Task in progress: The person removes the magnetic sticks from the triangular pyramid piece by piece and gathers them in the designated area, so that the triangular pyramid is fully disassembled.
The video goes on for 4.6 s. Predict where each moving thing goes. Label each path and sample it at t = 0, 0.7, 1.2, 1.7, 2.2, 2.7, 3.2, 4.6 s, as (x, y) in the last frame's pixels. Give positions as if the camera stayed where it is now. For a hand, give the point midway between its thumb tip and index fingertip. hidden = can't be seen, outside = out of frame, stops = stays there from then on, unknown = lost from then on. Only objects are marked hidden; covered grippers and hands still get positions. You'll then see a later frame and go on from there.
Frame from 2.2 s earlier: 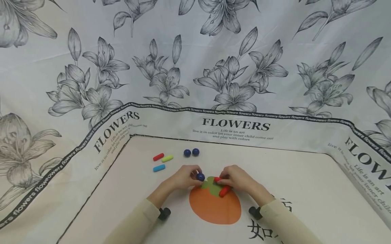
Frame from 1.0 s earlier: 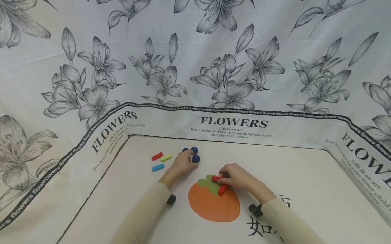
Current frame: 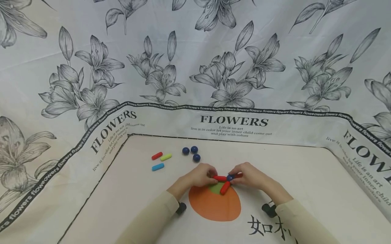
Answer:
red magnetic stick: (221, 178) (218, 177) (207, 174) (177, 163) (153, 152) (146, 155) stops
red magnetic stick: (238, 176) (238, 176) (239, 176) (238, 176) (238, 176) (238, 176) hidden (240, 185)
left hand: (223, 180) (221, 179) (211, 177) (181, 167) (158, 156) (151, 158) (150, 159) (217, 179)

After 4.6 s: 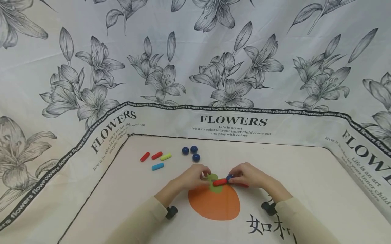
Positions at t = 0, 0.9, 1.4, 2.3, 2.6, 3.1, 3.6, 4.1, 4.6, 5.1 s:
red magnetic stick: (220, 182) (221, 180) (221, 180) (176, 170) (153, 169) (140, 168) stops
red magnetic stick: (239, 184) (241, 184) (241, 185) (241, 185) (241, 185) (241, 185) (238, 190) (234, 189) (230, 188) (224, 181)
left hand: (217, 179) (224, 182) (224, 181) (182, 173) (159, 171) (146, 170) (146, 170) (144, 170) (156, 167) (200, 177)

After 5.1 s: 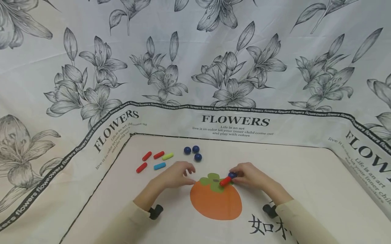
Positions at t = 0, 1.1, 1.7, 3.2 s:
red magnetic stick: (225, 181) (224, 178) (200, 176) (154, 177)
dark blue magnetic ball: (232, 176) (232, 174) (232, 174) (218, 155)
left hand: (202, 177) (228, 180) (206, 179) (161, 178)
right hand: (236, 177) (235, 176) (236, 175) (223, 155)

